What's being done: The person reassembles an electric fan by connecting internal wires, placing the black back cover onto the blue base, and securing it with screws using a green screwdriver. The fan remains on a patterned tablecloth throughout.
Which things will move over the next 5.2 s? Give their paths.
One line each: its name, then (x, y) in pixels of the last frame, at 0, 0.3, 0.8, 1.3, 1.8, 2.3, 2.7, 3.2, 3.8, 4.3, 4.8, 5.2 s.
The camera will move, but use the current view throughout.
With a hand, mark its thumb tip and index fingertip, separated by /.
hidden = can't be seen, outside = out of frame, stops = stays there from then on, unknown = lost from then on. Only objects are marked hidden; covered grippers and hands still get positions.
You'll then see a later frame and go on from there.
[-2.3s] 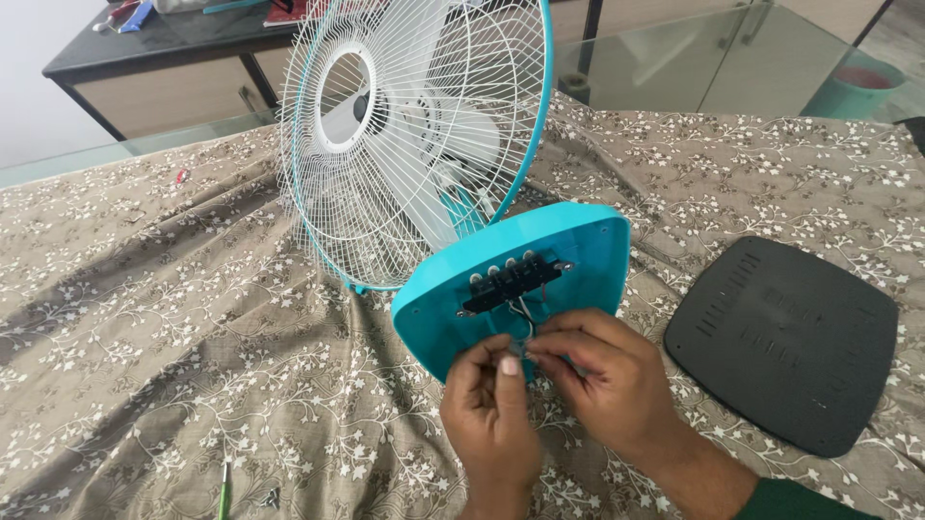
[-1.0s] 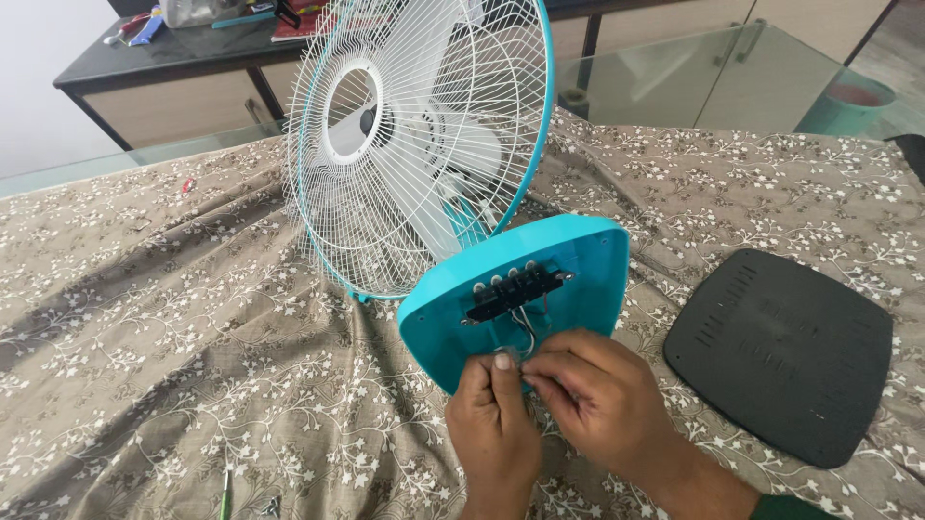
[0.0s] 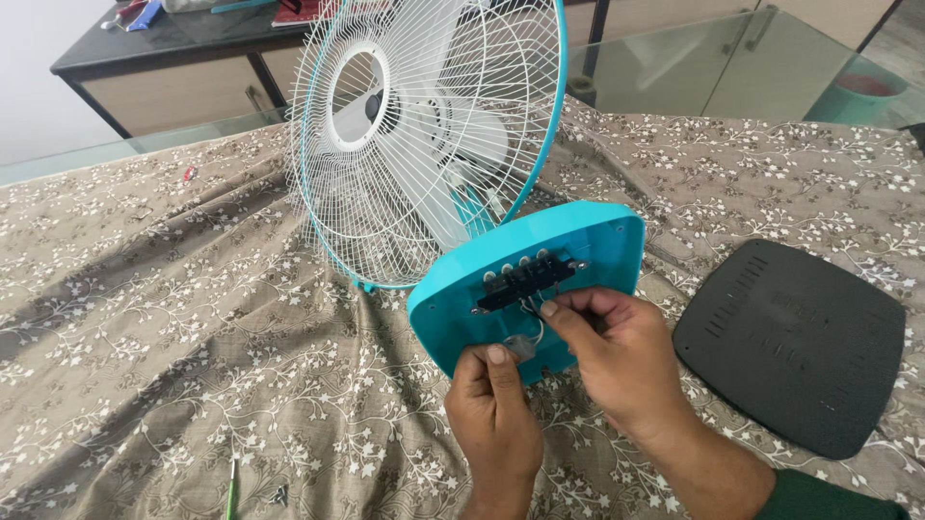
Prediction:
left hand: (497, 349)/(521, 357) (496, 348)/(522, 356) (496, 345)/(518, 356) (497, 345)/(519, 356) (530, 348)/(526, 337) (580, 364)/(578, 341) (579, 365)/(577, 356) (576, 365)/(574, 357) (580, 362)/(579, 353) stops
right hand: (552, 307)/(547, 308) (553, 307)/(548, 309) (554, 305)/(548, 309) (556, 299)/(548, 306) (560, 337)/(554, 333) (593, 357)/(581, 354) (605, 351)/(592, 353) (590, 366)/(592, 350) (589, 347)/(594, 367) (592, 363)/(593, 347) (594, 350)/(602, 365) (604, 353)/(605, 347)

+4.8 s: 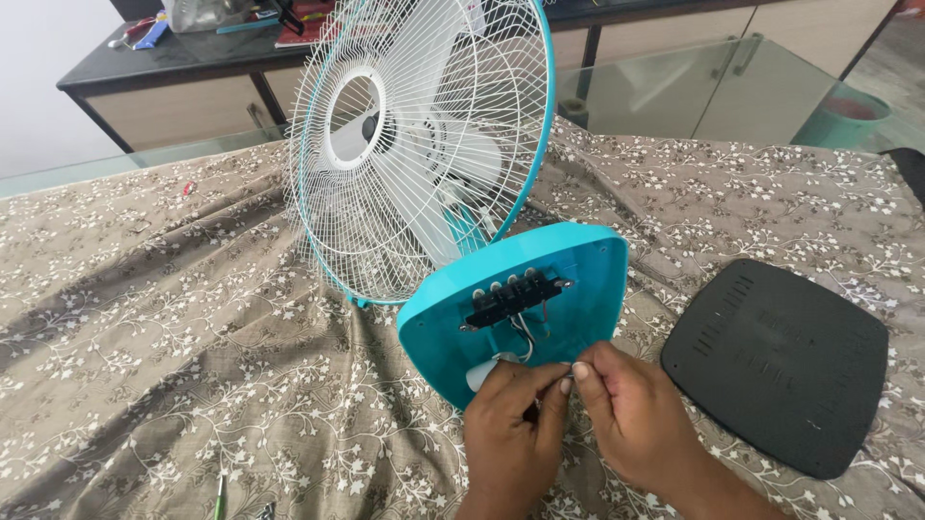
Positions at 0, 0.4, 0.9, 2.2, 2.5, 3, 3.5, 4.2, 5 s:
left hand: (567, 382)/(564, 370) (565, 381)/(562, 368) (553, 376)/(549, 363) (522, 369)/(521, 365) (520, 367)/(520, 364) (520, 367)/(520, 365) (520, 366)/(523, 366) (556, 382)/(530, 343) (551, 382)/(525, 345)
right hand: (578, 369)/(587, 384) (588, 373)/(589, 367) (591, 354)/(584, 381) (542, 339)/(543, 338) (545, 331)/(537, 333) (544, 328)/(534, 330) (544, 323)/(533, 326) (537, 314)/(528, 315) (528, 324)/(532, 315)

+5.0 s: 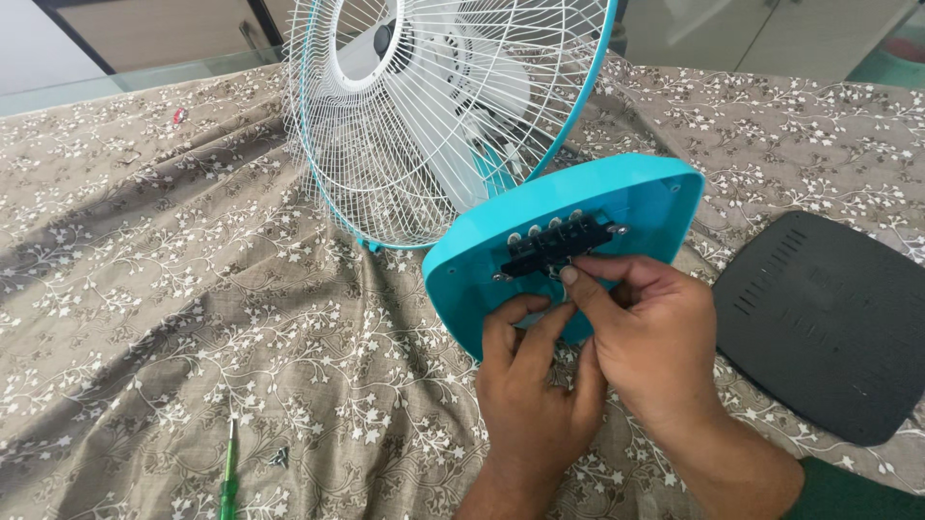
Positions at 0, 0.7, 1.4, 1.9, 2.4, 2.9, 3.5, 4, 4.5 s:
thin electrical wires: (561, 287) (553, 290) (548, 290) (547, 289) (549, 289) (541, 291) (536, 288) (543, 291) (546, 291)
left hand: (593, 344)/(566, 301) (588, 334)/(573, 311) (586, 331)/(574, 312) stops
right hand: (570, 278)/(572, 267) (571, 274)/(566, 256) (568, 272)/(569, 257) (572, 274)/(576, 254) (571, 267)/(568, 249) (570, 270)/(563, 256) (561, 282)/(559, 270) (562, 276)/(562, 249) (566, 271)/(563, 262)

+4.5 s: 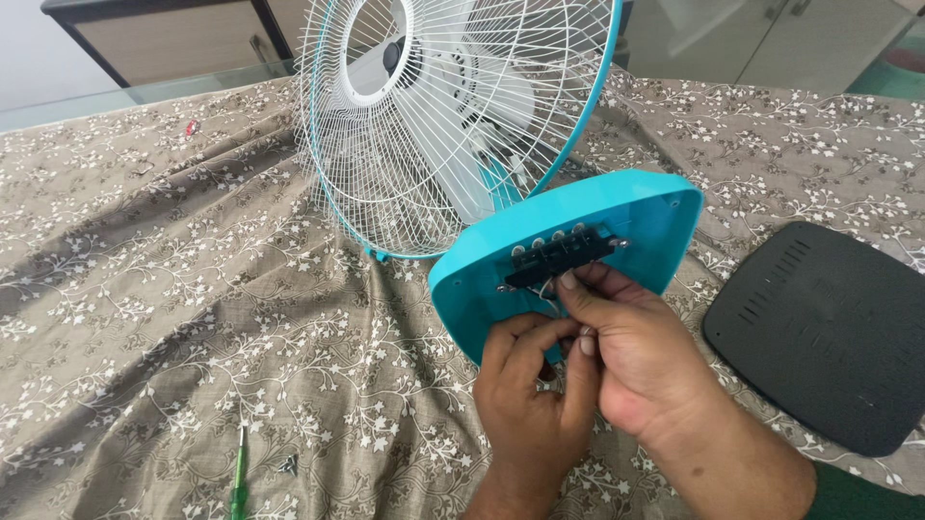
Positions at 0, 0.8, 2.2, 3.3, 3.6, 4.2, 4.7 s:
black plastic base cover: (828, 337) (828, 337) (828, 337) (850, 351) (864, 423) (651, 407) (590, 308)
left hand: (585, 338)/(573, 323) (582, 336)/(571, 321) (727, 436)/(718, 399) (836, 388)/(821, 373) (797, 424)/(797, 414) (502, 446)/(539, 407) (481, 391)/(440, 342)
right hand: (570, 278)/(567, 270) (580, 279)/(575, 272) (807, 321)/(794, 310) (923, 329)/outside outside (755, 358)/(736, 341) (674, 332)/(681, 299)

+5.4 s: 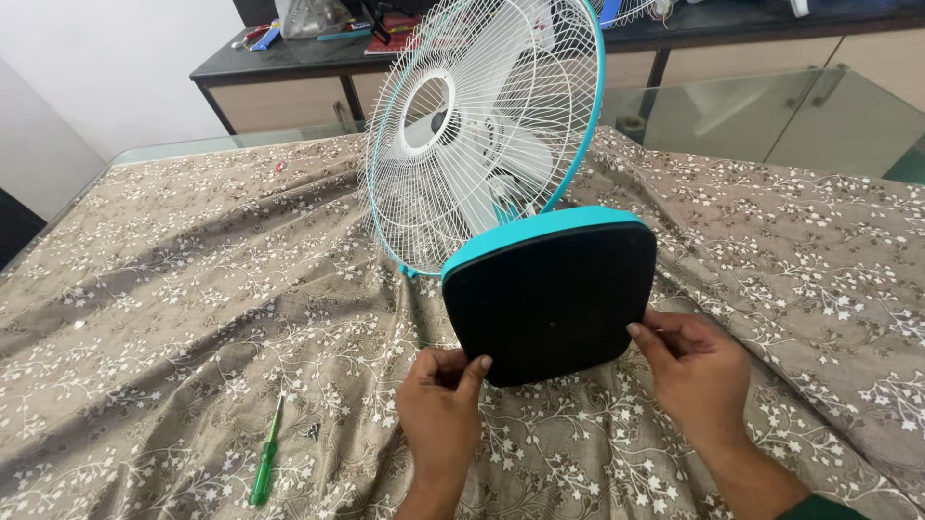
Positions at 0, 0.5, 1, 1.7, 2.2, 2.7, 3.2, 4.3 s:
left hand: (487, 359)/(470, 366) (493, 362)/(476, 371) (490, 361)/(460, 342) (494, 357)/(478, 324) (491, 357)/(490, 331) (502, 361)/(497, 340) (506, 360)/(489, 347) (501, 274)/(467, 237)
right hand: (639, 331)/(646, 322) (632, 342)/(637, 338) (625, 342)/(619, 336) (625, 334)/(620, 315) (633, 340)/(623, 334) (626, 335)/(623, 314) (623, 337)/(620, 316) (630, 255)/(622, 224)

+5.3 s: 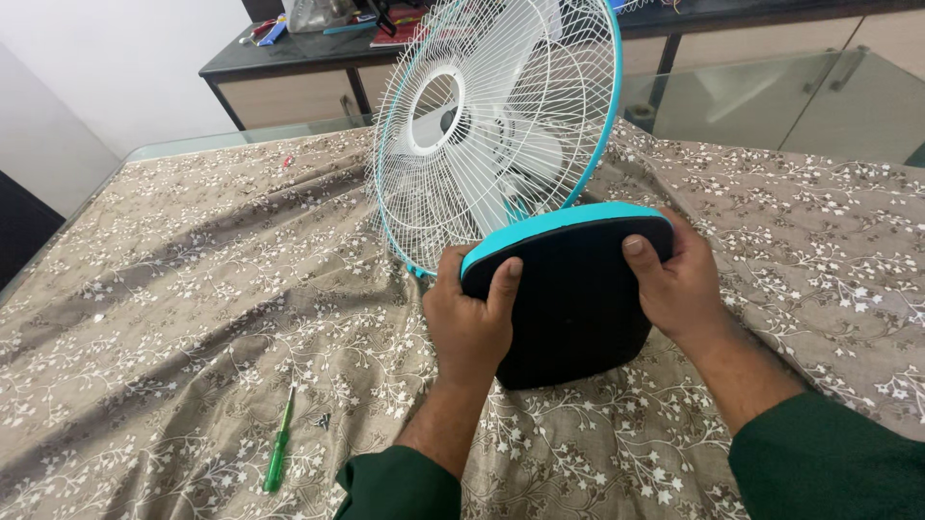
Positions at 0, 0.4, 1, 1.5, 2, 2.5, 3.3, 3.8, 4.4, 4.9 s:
left hand: (519, 261)/(488, 256) (530, 276)/(495, 263) (541, 365)/(517, 325) (537, 362)/(517, 332) (538, 350)/(506, 302) (536, 284)/(501, 261) (533, 286)/(506, 263) (551, 348)/(508, 302) (547, 357)/(516, 329) (544, 370)/(525, 337)
right hand: (629, 243)/(625, 228) (638, 255)/(635, 226) (598, 345)/(610, 309) (598, 342)/(610, 309) (596, 340)/(611, 301) (595, 344)/(604, 309) (609, 243)/(627, 230) (610, 247)/(628, 231) (586, 355)/(600, 319) (583, 349)/(592, 316)

